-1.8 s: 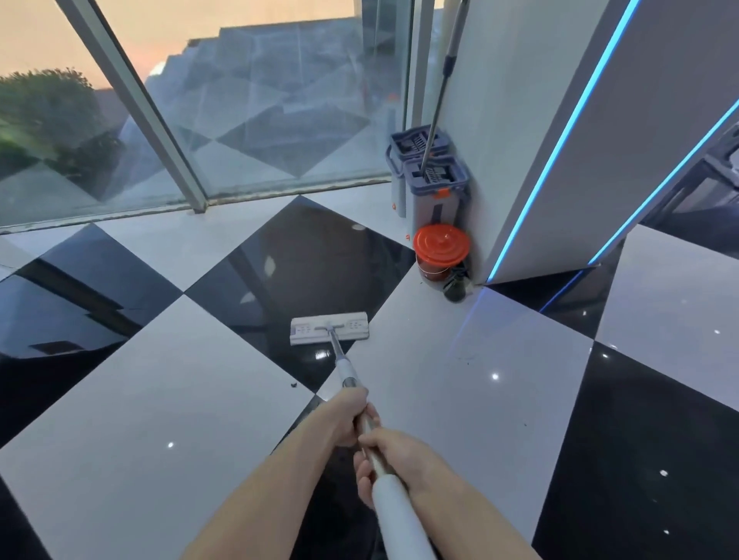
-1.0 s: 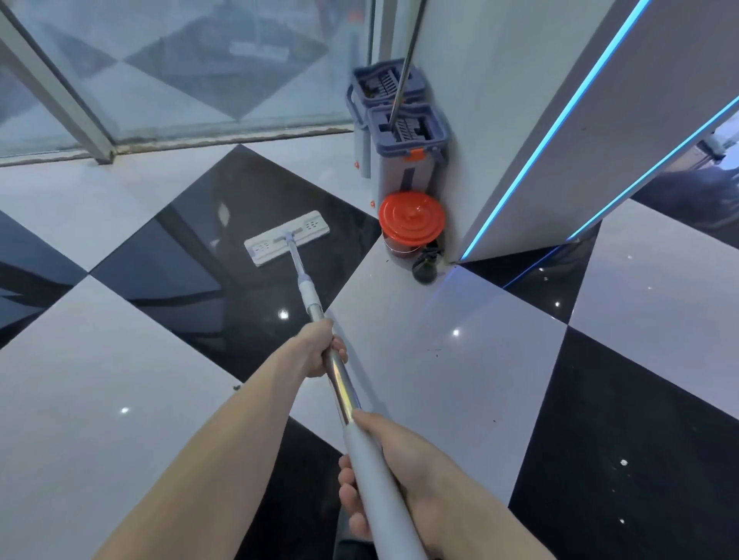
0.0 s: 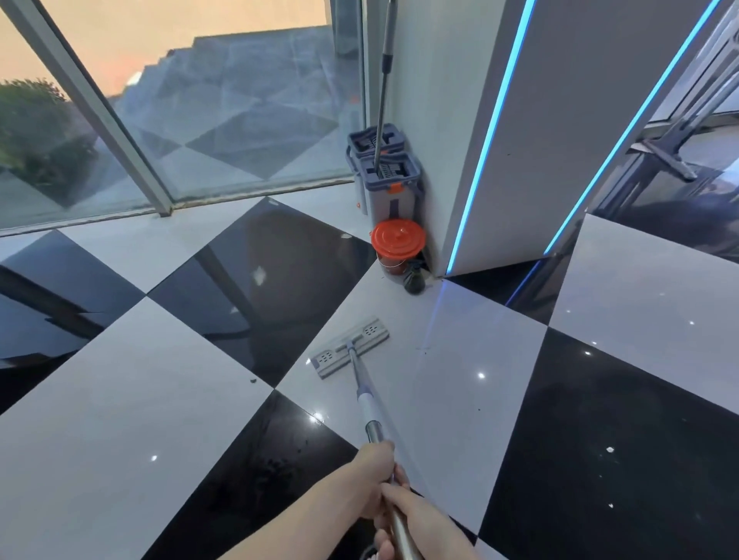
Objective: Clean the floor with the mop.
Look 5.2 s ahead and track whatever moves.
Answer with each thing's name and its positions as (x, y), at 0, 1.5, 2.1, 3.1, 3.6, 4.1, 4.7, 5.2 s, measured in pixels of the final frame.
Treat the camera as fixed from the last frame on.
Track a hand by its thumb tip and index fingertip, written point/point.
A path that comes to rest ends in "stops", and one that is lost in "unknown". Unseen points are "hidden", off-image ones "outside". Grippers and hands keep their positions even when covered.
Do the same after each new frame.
flat mop with steel pole and white head: (369, 409) outside outside outside outside outside (11, 559) outside
left hand: (396, 447)/(396, 465) outside outside outside unknown
right hand: (357, 486)/(356, 522) outside outside outside unknown

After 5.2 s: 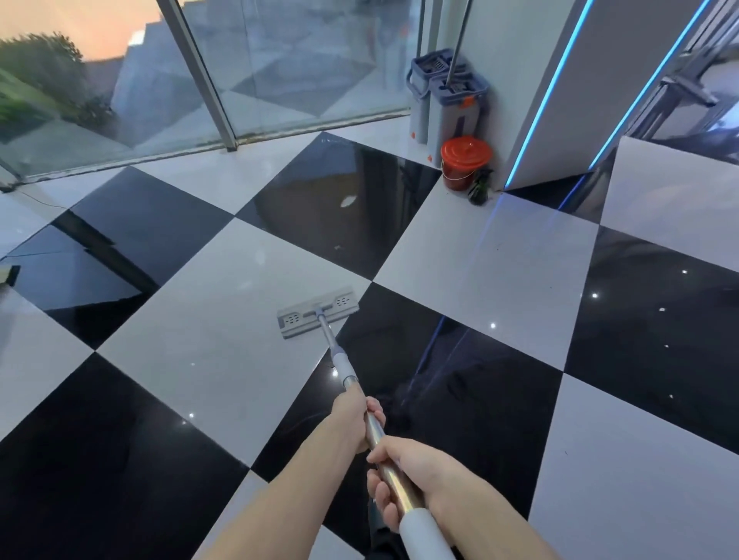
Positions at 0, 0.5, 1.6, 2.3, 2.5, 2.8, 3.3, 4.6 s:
flat mop with steel pole and white head: (344, 368) outside (135, 349) outside outside outside outside outside
left hand: (363, 384)/(371, 400) (307, 540)/outside (192, 366)/(185, 374) outside outside (11, 516)/outside (40, 376)/(38, 391) outside
right hand: (368, 472)/(372, 479) outside (45, 465)/(40, 486) outside outside outside outside outside

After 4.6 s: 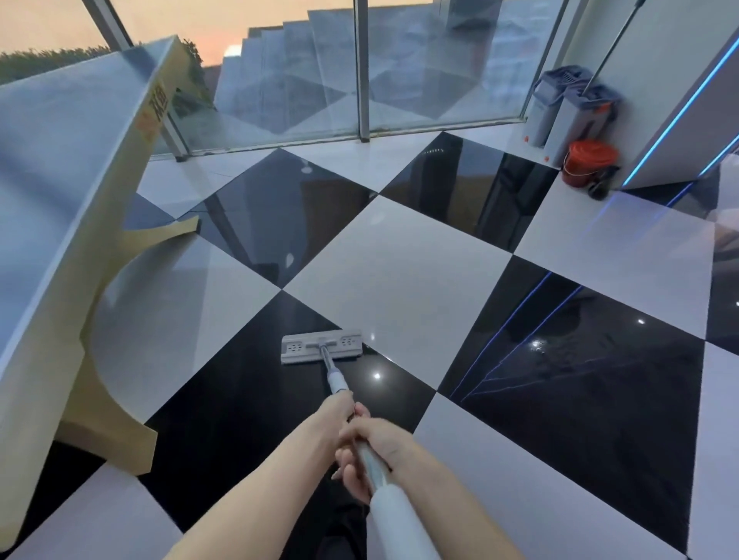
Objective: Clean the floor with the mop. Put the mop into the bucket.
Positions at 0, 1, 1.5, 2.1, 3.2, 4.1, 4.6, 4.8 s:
flat mop with steel pole and white head: (337, 382) (285, 229) (319, 291) (354, 326) (320, 133) outside outside outside
left hand: (353, 383)/(356, 402) (298, 254)/(298, 263) (334, 311)/(336, 319) (373, 341)/(378, 340) (329, 184)/(318, 189) outside outside outside
right hand: (337, 452)/(333, 442) (281, 257)/(280, 271) (349, 336)/(355, 359) (411, 341)/(395, 351) (315, 49)/(322, 52) (517, 69)/(518, 29) outside outside

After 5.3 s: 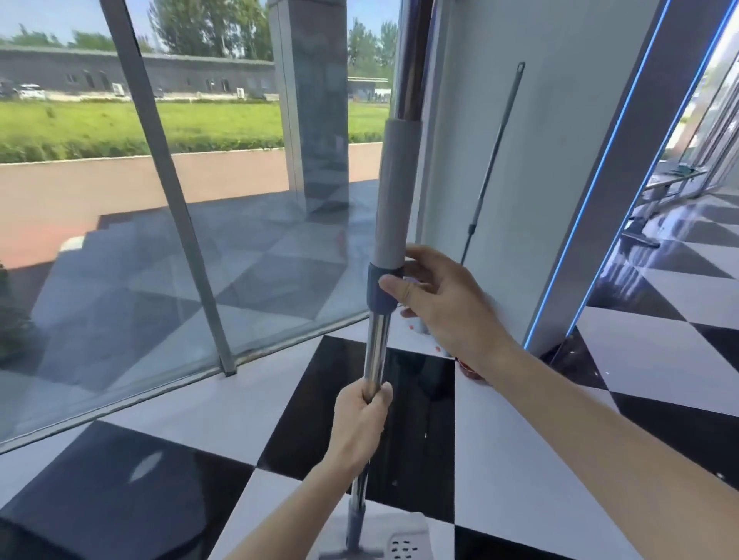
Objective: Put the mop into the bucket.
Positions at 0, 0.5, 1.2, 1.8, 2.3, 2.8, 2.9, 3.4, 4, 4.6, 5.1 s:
flat mop with steel pole and white head: (395, 194) (328, 79) (268, 83) (315, 38) outside outside outside (372, 2) (389, 44) (409, 60) (433, 69)
left hand: (387, 383)/(378, 406) (342, 244)/(343, 262) (329, 133)/(330, 147) (365, 132)/(361, 144) (377, 126)/(361, 135) (385, 150)/(374, 157) (387, 155)/(375, 163) (397, 160)/(393, 173) (401, 135)/(396, 147) (421, 94)/(412, 103) (431, 109)/(421, 106)
right hand: (377, 274)/(382, 249) (406, 360)/(399, 351) (431, 327)/(442, 325) (435, 273)/(426, 267) (362, 255)/(394, 246) (371, 279)/(386, 271) (381, 271)/(391, 265) (413, 264)/(421, 249) (384, 197)/(389, 195) (407, 181)/(407, 184) (416, 172)/(417, 172)

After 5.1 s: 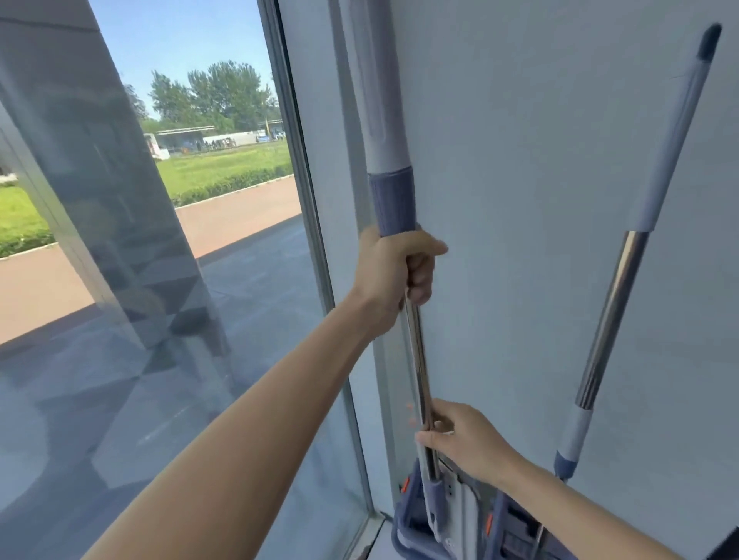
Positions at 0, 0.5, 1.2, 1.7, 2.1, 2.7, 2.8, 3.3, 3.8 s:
flat mop with steel pole and white head: (379, 98) (394, 141) (430, 177) (439, 232) (442, 281) (431, 332) (431, 334) (416, 376) (417, 363)
left hand: (441, 255)/(402, 260) (417, 210)/(393, 225) (433, 264)/(420, 262) (444, 261)/(437, 258) (445, 247)/(428, 248) (440, 306)/(431, 311) (442, 309)/(437, 315) (432, 371)/(426, 374) (440, 401)/(433, 400)
right hand: (417, 437)/(413, 429) (400, 387)/(412, 389) (423, 355)/(423, 351) (423, 373)/(416, 369) (427, 399)/(425, 401) (425, 389)/(424, 386) (425, 390)/(426, 383) (458, 366)/(449, 348) (408, 295)/(410, 281)

